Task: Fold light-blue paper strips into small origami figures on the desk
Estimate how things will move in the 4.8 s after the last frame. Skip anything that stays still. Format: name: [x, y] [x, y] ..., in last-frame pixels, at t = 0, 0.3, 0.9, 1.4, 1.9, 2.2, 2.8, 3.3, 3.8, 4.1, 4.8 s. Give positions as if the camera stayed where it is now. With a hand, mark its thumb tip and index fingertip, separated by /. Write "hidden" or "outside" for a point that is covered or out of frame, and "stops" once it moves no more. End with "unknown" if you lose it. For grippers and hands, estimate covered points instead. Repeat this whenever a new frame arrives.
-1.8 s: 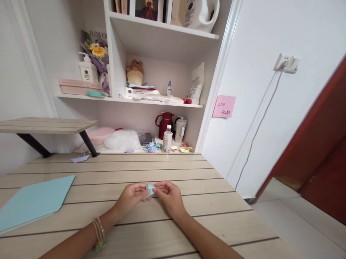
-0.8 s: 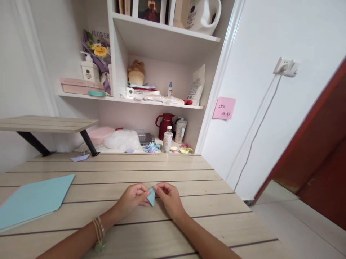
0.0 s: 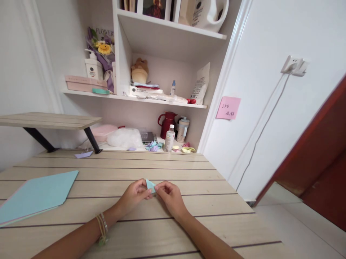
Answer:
left hand: [153, 190]/[151, 190] [153, 189]/[149, 194] [151, 188]/[151, 187] [151, 186]/[152, 188] [152, 192]/[157, 184] [149, 189]/[154, 183] [150, 192]/[154, 186] [152, 190]/[154, 194] [150, 188]/[152, 190] [149, 186]/[150, 189] [151, 188]/[153, 189]

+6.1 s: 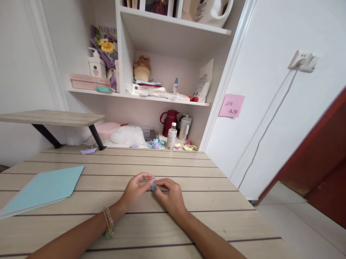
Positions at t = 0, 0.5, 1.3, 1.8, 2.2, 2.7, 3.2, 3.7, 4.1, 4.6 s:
left hand: [153, 182]/[152, 178] [153, 183]/[152, 177] [153, 184]/[153, 177] [155, 187]/[157, 180] [157, 192]/[159, 181] [156, 192]/[157, 179] [156, 189]/[156, 174] [157, 192]/[157, 173] [158, 192]/[157, 172] [156, 194]/[155, 178]
right hand: [158, 188]/[154, 185] [157, 189]/[153, 185] [161, 189]/[159, 191] [163, 184]/[163, 186] [161, 186]/[162, 189] [156, 187]/[157, 190] [156, 182]/[157, 180] [157, 182]/[156, 182] [158, 182]/[155, 183] [156, 186]/[155, 182]

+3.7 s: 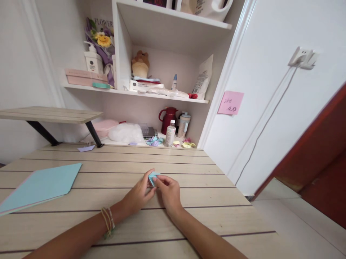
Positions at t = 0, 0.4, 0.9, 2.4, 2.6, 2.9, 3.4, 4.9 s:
small light-blue origami boat: [153, 178] [153, 178] [152, 179] [152, 186] [152, 186] [152, 187] [154, 189] [155, 194]
left hand: [155, 188]/[155, 170] [156, 189]/[155, 169] [154, 190]/[153, 176] [153, 182]/[157, 177] [152, 181]/[157, 178] [152, 182]/[159, 179] [154, 181]/[160, 180] [156, 183]/[160, 191]
right hand: [155, 179]/[154, 179] [156, 179]/[153, 180] [154, 182]/[153, 179] [155, 186]/[153, 188] [154, 186]/[153, 188] [156, 185]/[155, 190] [158, 190]/[154, 188] [158, 193]/[158, 193]

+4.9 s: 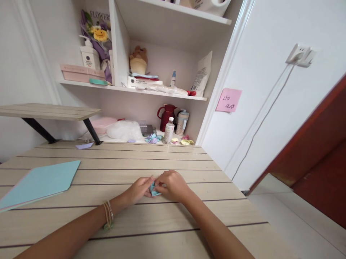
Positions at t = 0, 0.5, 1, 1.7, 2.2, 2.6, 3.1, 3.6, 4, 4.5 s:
small light-blue origami boat: [154, 190] [157, 182] [156, 183] [154, 176] [152, 173] [154, 170] [155, 171] [166, 165] [168, 162] [168, 162]
light-blue paper sheet: [42, 181] [42, 181] [42, 181] [42, 181] [42, 181] [42, 181] [42, 181] [42, 181] [47, 182] [69, 181]
left hand: [156, 178]/[159, 187] [158, 190]/[161, 179] [158, 187]/[157, 181] [153, 178]/[154, 177] [151, 175]/[151, 173] [146, 169]/[147, 170] [142, 168]/[143, 166] [134, 178]/[136, 163] [79, 184]/[83, 180] [99, 183]/[106, 173]
right hand: [157, 188]/[157, 189] [159, 181]/[160, 183] [158, 177]/[158, 186] [155, 182]/[157, 179] [159, 177]/[159, 173] [165, 174]/[162, 172] [166, 174]/[165, 174] [176, 164]/[173, 160] [172, 168]/[175, 156] [169, 172]/[170, 162]

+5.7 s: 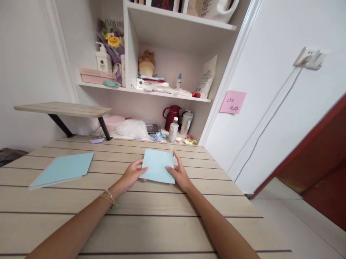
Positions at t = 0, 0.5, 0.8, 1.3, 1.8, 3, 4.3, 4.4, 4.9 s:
light-blue paper sheet: [158, 165] [161, 161] [161, 180] [158, 189] [159, 186] stops
left hand: [149, 168]/[148, 163] [147, 170]/[152, 166] [150, 171]/[151, 165] [155, 185]/[151, 185] [149, 196]/[149, 172] [151, 197]/[150, 172] [152, 193]/[153, 173] stops
right hand: [170, 168]/[173, 155] [170, 169]/[172, 169] [168, 169]/[171, 159] [162, 195]/[156, 174] [162, 194]/[156, 175] stops

